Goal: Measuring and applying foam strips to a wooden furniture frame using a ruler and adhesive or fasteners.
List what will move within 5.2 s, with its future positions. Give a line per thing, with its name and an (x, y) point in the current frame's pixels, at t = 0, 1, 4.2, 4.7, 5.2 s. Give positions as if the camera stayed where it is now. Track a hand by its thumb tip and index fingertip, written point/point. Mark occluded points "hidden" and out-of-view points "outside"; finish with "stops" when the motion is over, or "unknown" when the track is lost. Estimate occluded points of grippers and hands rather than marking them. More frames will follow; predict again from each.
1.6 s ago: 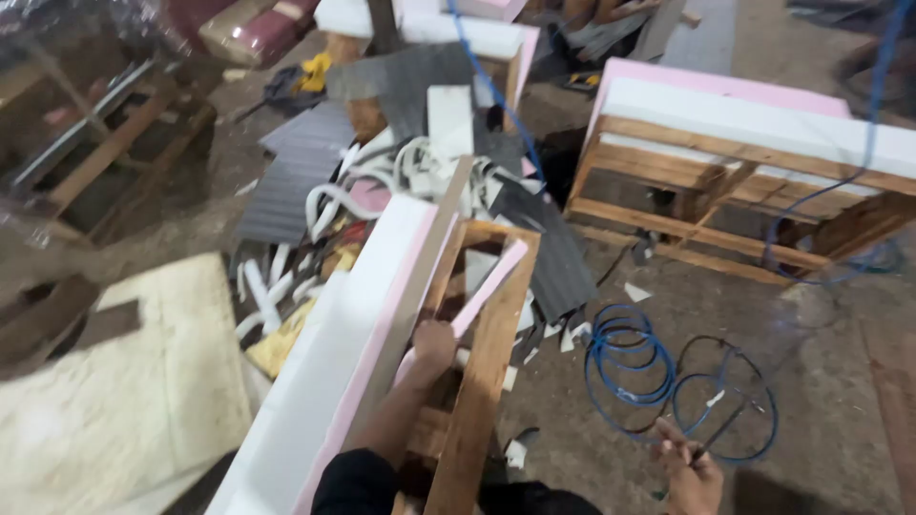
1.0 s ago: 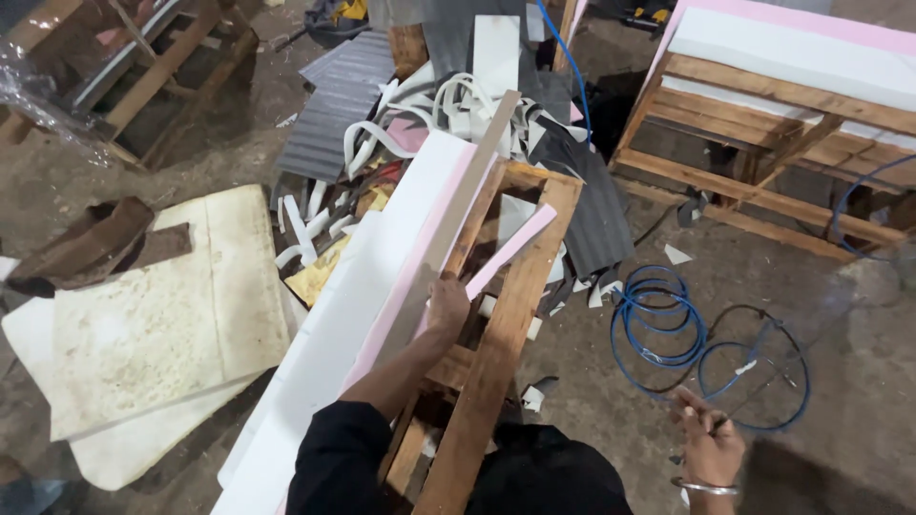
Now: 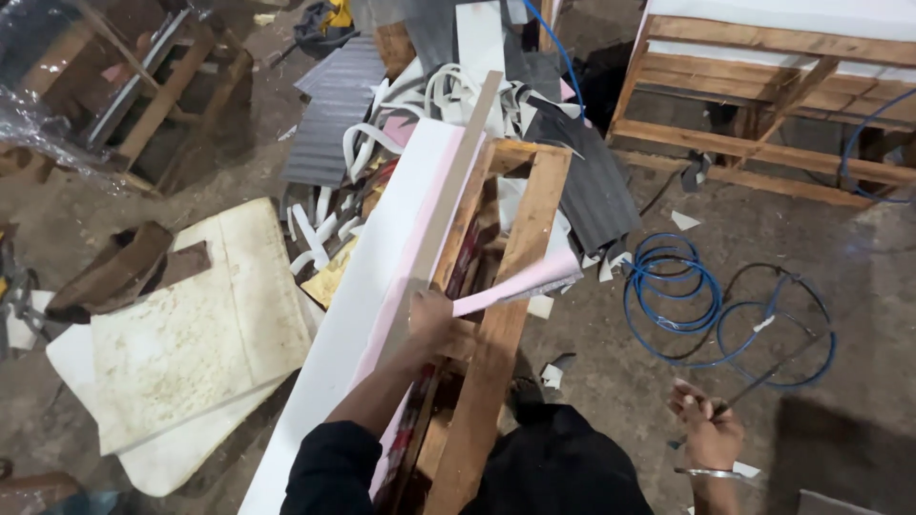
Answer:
long metal blade: (761, 379) (749, 395) hidden hidden hidden
bunch of pink and grey foam strips: (465, 305) (434, 400) (442, 295) (450, 304) (422, 307)
left hand: (440, 309)/(439, 308) (413, 414)/(416, 388) (416, 305)/(416, 307) (425, 311)/(423, 305) (401, 321)/(398, 320)
right hand: (689, 399)/(700, 413) (703, 426)/(714, 443) unknown

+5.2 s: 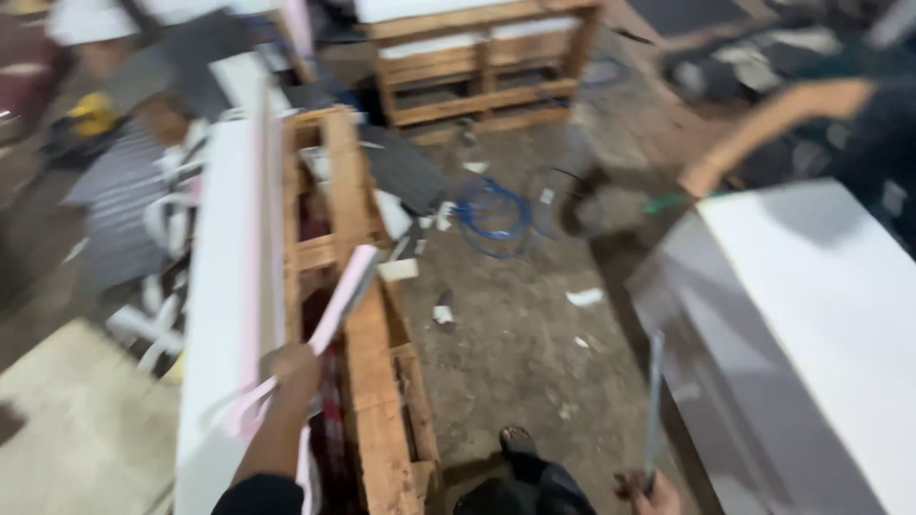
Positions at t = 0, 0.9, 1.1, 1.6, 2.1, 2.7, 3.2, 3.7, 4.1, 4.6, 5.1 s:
long metal blade: hidden (631, 421) (648, 441) (650, 424) (683, 426) (656, 429) (670, 399) (649, 418) (642, 393) (599, 376) (610, 400)
bunch of pink and grey foam strips: (322, 336) (358, 379) (359, 386) (370, 384) (373, 424) (373, 408) (382, 391) (379, 381) (381, 503) (383, 448) (337, 422)
left hand: (307, 357)/(304, 359) (338, 401)/(327, 383) (345, 409)/(338, 396) (356, 405)/(344, 374) (367, 446)/(351, 412) (358, 431)/(351, 419) (374, 407)/(359, 393) (364, 401)/(362, 388) outside/(368, 514) (383, 454)/(390, 432) (317, 420)/(319, 418)

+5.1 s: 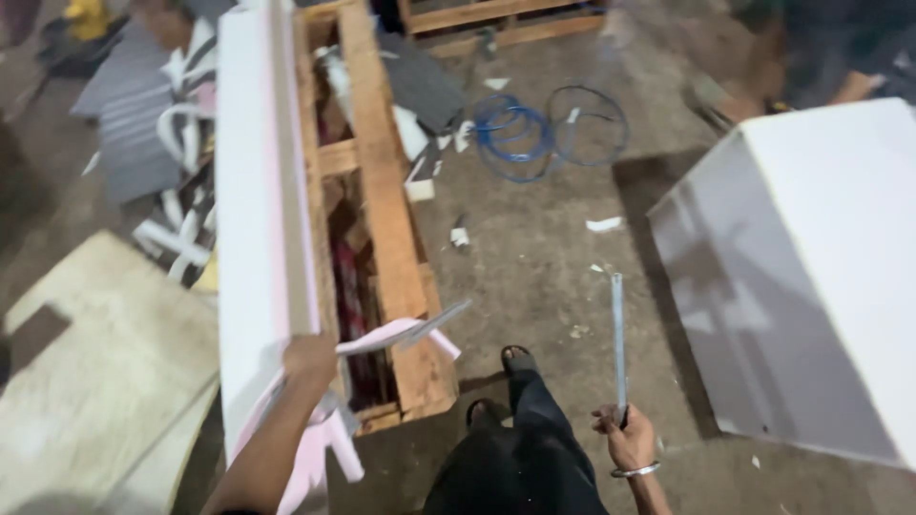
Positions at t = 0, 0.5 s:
bunch of pink and grey foam strips: (343, 358) (344, 382)
left hand: (324, 356)/(326, 354) (315, 384)/(315, 387)

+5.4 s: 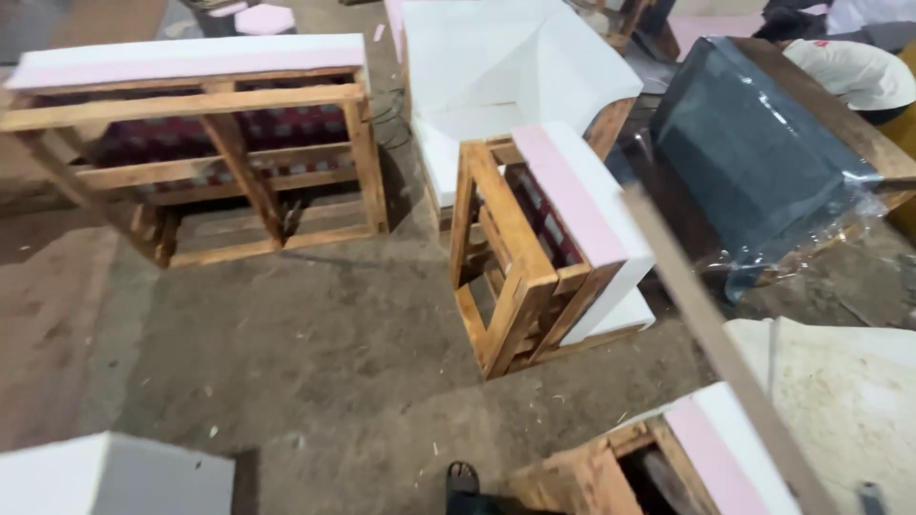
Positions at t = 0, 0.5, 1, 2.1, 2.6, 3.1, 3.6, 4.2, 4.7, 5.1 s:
long brown wooden ruler: (794, 465) (669, 291) (580, 168) (578, 234) (589, 223) (569, 189) (563, 159) (560, 172) (560, 158) (557, 154)
long metal blade: (870, 498) (659, 273) (539, 145) (580, 222) (541, 193) (578, 175) (488, 188) (472, 196) stops

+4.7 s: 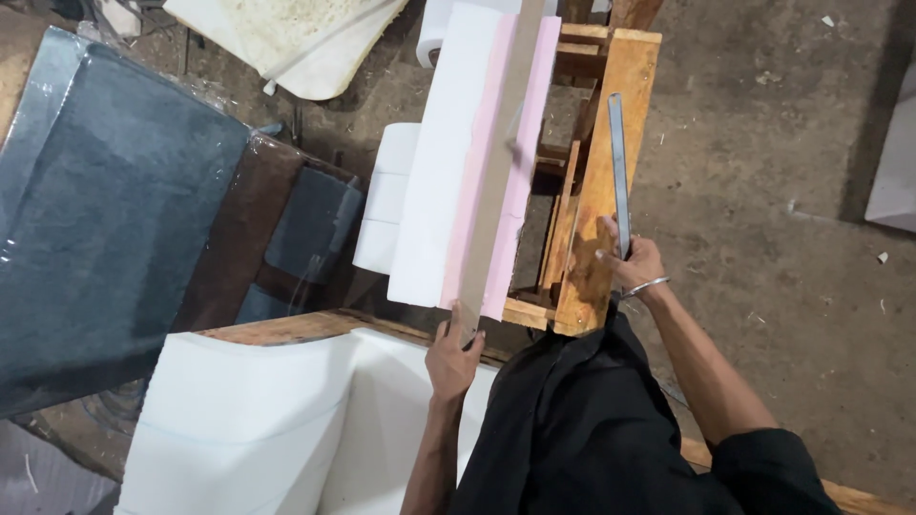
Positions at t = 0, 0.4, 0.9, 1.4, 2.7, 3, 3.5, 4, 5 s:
long brown wooden ruler: (504, 136) (504, 144) (508, 125) (510, 118) (508, 108) (511, 110) (493, 178) (486, 198) (470, 109)
long metal blade: (620, 175) (618, 182) (611, 183) (641, 148) (534, 24) (528, 87) (492, 249) (458, 446) (762, 133)
left hand: (482, 335)/(455, 300) (481, 338)/(454, 301) (477, 235)/(474, 192) (476, 225)/(502, 164) (498, 161)/(508, 136) (494, 197)/(505, 149) (484, 197)/(513, 113) (500, 193)/(494, 136) (464, 187)/(444, 156)
right hand: (600, 256)/(621, 261) (599, 260)/(616, 265) (598, 257)/(610, 252) (608, 202)/(616, 192) (519, 73)/(538, 61) (519, 138)/(533, 122) (479, 312)/(494, 282) (473, 498)/(470, 461) (789, 197)/(785, 161)

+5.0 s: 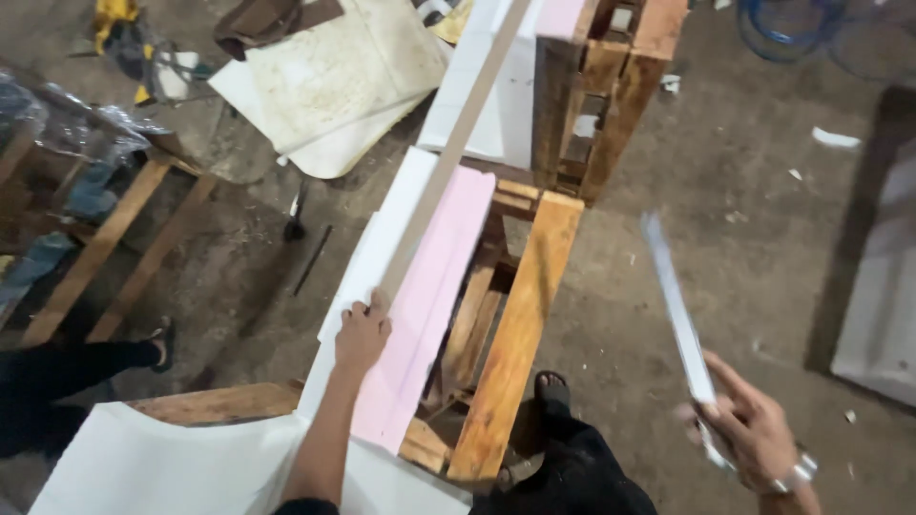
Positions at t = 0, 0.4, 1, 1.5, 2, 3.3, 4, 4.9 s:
long brown wooden ruler: (406, 246) (420, 164) stops
long metal blade: (681, 329) (556, 206) (537, 199) (547, 188) (542, 193) (548, 183) (552, 187) (577, 184)
short pink foam strip: (439, 308) (450, 283) (456, 238) (455, 231) hidden (478, 225) (479, 247) (482, 287)
left hand: (387, 324)/(373, 290) (462, 238)/(453, 213) (469, 194)/(467, 184) (470, 197)/(471, 190) (467, 231)/(471, 203) (462, 244)/(472, 213) (465, 261)/(463, 240) (464, 291)/(468, 265)
right hand: (701, 409)/(703, 362) (533, 254)/(533, 249) (518, 244)/(519, 241) (522, 234)/(521, 233) (521, 238)/(523, 237) (523, 235)/(525, 232) (526, 236)/(526, 234) (545, 232)/(546, 229)

